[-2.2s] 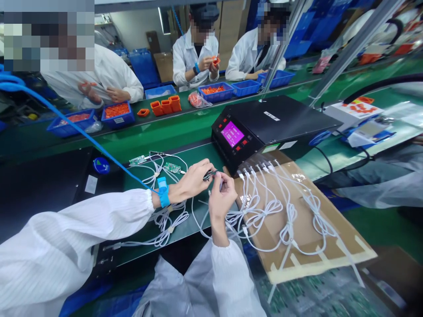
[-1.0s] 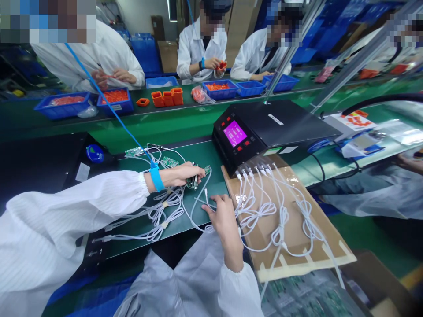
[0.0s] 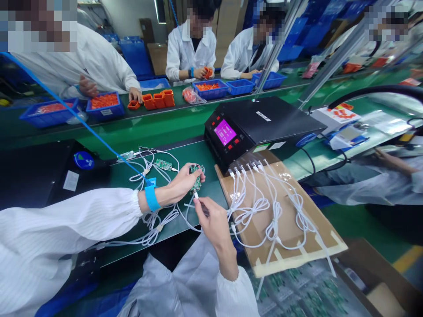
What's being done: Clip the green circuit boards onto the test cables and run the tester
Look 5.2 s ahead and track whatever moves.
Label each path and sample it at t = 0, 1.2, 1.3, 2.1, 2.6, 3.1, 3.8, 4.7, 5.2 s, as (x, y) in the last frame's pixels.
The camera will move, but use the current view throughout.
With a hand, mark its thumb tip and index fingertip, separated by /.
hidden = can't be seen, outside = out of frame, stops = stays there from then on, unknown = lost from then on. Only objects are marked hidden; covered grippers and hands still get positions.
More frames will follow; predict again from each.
handful of green circuit boards: (195, 178) (197, 170) (196, 170) (192, 170) (191, 171) (197, 186) (198, 189) (198, 191) (194, 187)
green circuit board: hidden hidden hidden (203, 178) (207, 176) (212, 192) (213, 195) (213, 198) (210, 198)
white test cable: (234, 204) (234, 205) (234, 205) (235, 204) (213, 223) (215, 222) (215, 223) (213, 222) (210, 223)
left hand: (200, 169)/(200, 167) (201, 171)/(198, 163) (200, 170)/(198, 163) (201, 168)/(199, 164) (211, 161)/(205, 160) (219, 176)/(219, 176) (220, 183)/(219, 183) (224, 187)/(217, 189) (219, 188)/(215, 184)
right hand: (196, 201)/(191, 204) (202, 197)/(196, 200) (201, 196)/(196, 199) (209, 194)/(203, 197) (219, 198)/(218, 194) (223, 187)/(220, 182) (224, 188)/(220, 186) (221, 187)/(217, 187) (220, 188)/(216, 188)

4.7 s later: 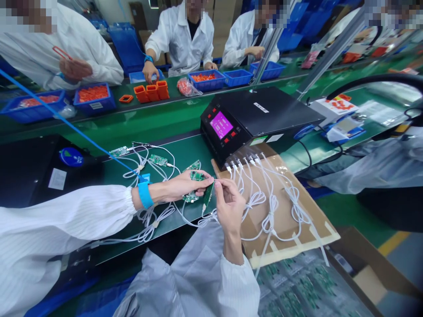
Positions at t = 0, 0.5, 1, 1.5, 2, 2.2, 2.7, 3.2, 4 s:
handful of green circuit boards: (194, 187) (190, 183) (182, 177) (189, 180) (193, 190) (194, 193) (197, 196) (212, 201) (222, 195)
green circuit board: (209, 194) (205, 193) (205, 175) stops
white test cable: (209, 217) (206, 218) (204, 207) (217, 209) (217, 209) (217, 209) (217, 209) hidden hidden
white test cable: (247, 204) (247, 204) (247, 204) (247, 204) (235, 206) (236, 206) (233, 203) (245, 203) (263, 202)
left hand: (220, 183)/(213, 184) (215, 183)/(211, 179) (195, 172)/(197, 162) (202, 176)/(203, 172) (207, 185)/(207, 183) (208, 188)/(206, 184) (209, 191)/(208, 186) (230, 194)/(219, 187) (238, 189)/(226, 181)
right hand: (217, 182)/(213, 182) (216, 183)/(212, 183) (211, 166)/(208, 166) (202, 238)/(197, 235) (225, 237)/(212, 224) (227, 236)/(214, 222) (224, 234)/(216, 224) (227, 228)/(222, 222) (233, 220)/(227, 213)

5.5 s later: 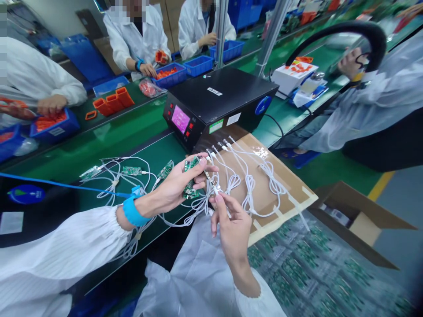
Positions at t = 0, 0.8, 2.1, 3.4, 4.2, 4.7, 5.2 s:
handful of green circuit boards: (191, 179) (199, 187) (202, 194) (204, 191) (174, 180) (186, 183) (217, 182)
green circuit board: (211, 177) (219, 186) (219, 198) (220, 194) (198, 175) stops
white test cable: (204, 203) (215, 213) (213, 217) (214, 219) (200, 203) (208, 194) hidden
left hand: (209, 159)/(209, 158) (222, 171)/(216, 181) (228, 187)/(218, 192) (231, 184)/(218, 191) (188, 174)/(186, 173) (190, 172)/(194, 169) (223, 168)/(228, 164)
right hand: (217, 194)/(214, 194) (266, 192)/(251, 190) (229, 181)/(224, 184) (225, 180)/(224, 181) (203, 166)/(199, 164) (212, 214)/(214, 214) (229, 221)/(226, 217)

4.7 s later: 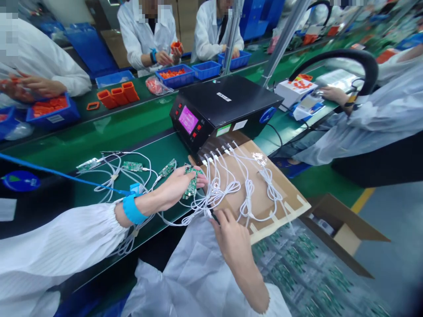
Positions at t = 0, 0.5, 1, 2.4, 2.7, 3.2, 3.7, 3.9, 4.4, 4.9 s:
handful of green circuit boards: (191, 182) (223, 184) (232, 187) (228, 182) (226, 181) (226, 181) (222, 183) (223, 193) (233, 197) (230, 197)
green circuit board: hidden hidden hidden hidden hidden (232, 187) (232, 191) (239, 195) (249, 203) (247, 202)
left hand: (196, 172)/(201, 170) (231, 172)/(235, 168) (243, 175)/(243, 171) (235, 172)/(235, 166) (231, 173)/(232, 170) (233, 176)/(237, 176) (238, 176)/(236, 168) (244, 174)/(246, 173) (255, 186)/(258, 188) (254, 185)/(254, 192)
right hand: (213, 216)/(215, 215) (232, 223)/(229, 219) (235, 219)/(231, 214) (231, 211)/(227, 211) (234, 212)/(231, 212) (232, 211)/(229, 212) (256, 262)/(239, 251) (250, 246)/(243, 241) (255, 200)/(253, 188) (254, 198)/(252, 184)

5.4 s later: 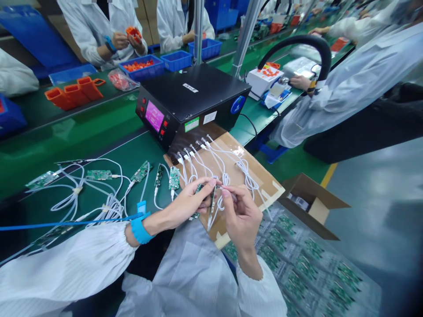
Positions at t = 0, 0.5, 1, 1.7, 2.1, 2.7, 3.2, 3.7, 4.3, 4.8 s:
handful of green circuit boards: (198, 195) (197, 196) (196, 195) (177, 185) (185, 179) (230, 175) (232, 174) stops
green circuit board: (213, 200) (210, 203) (211, 202) (202, 188) stops
white test cable: (221, 201) (218, 204) (218, 203) (206, 218) (220, 195) stops
white test cable: (247, 175) (247, 175) (247, 175) (247, 175) (247, 175) (252, 183) stops
left hand: (220, 180)/(222, 189) (218, 186)/(216, 194) (219, 184)/(216, 194) (186, 165)/(189, 163) (187, 158)/(195, 155) (227, 150)/(236, 151) (229, 150)/(236, 151) (233, 154)/(237, 155) (239, 157)/(239, 163) (238, 153)/(241, 158)
right hand: (224, 192)/(220, 189) (220, 192)/(215, 190) (221, 189)/(217, 189) (210, 177)/(207, 179) (234, 202)/(234, 196) (238, 201)/(235, 202) (238, 201)/(236, 200) (235, 200)/(232, 200) (237, 197)/(231, 199) (270, 209)/(274, 206)

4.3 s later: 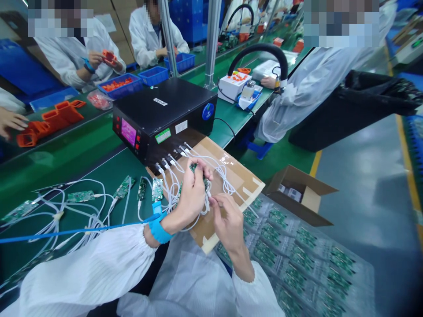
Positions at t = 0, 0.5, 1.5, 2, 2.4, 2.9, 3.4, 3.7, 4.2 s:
handful of green circuit boards: (204, 180) (203, 180) (220, 191) (222, 192) (220, 193) (222, 194) (222, 197) (225, 197) (215, 191)
white test cable: (226, 182) (225, 183) (227, 202) (227, 202) (227, 202) (226, 204) (221, 212) (220, 213) (217, 167)
left hand: (204, 162)/(205, 168) (204, 158)/(207, 162) (222, 172)/(226, 172) (226, 173)/(226, 171) (225, 172)/(225, 172) (228, 173)/(227, 173) (231, 174)/(226, 172) (233, 176)/(228, 174) (164, 130)/(162, 131)
right hand: (212, 199)/(207, 202) (250, 206)/(255, 202) (228, 176)/(230, 174) (229, 178)/(230, 176) (227, 177)/(229, 176) (227, 178)/(228, 175) (231, 178)/(232, 175) (232, 178)/(234, 176) (210, 181)/(213, 180)

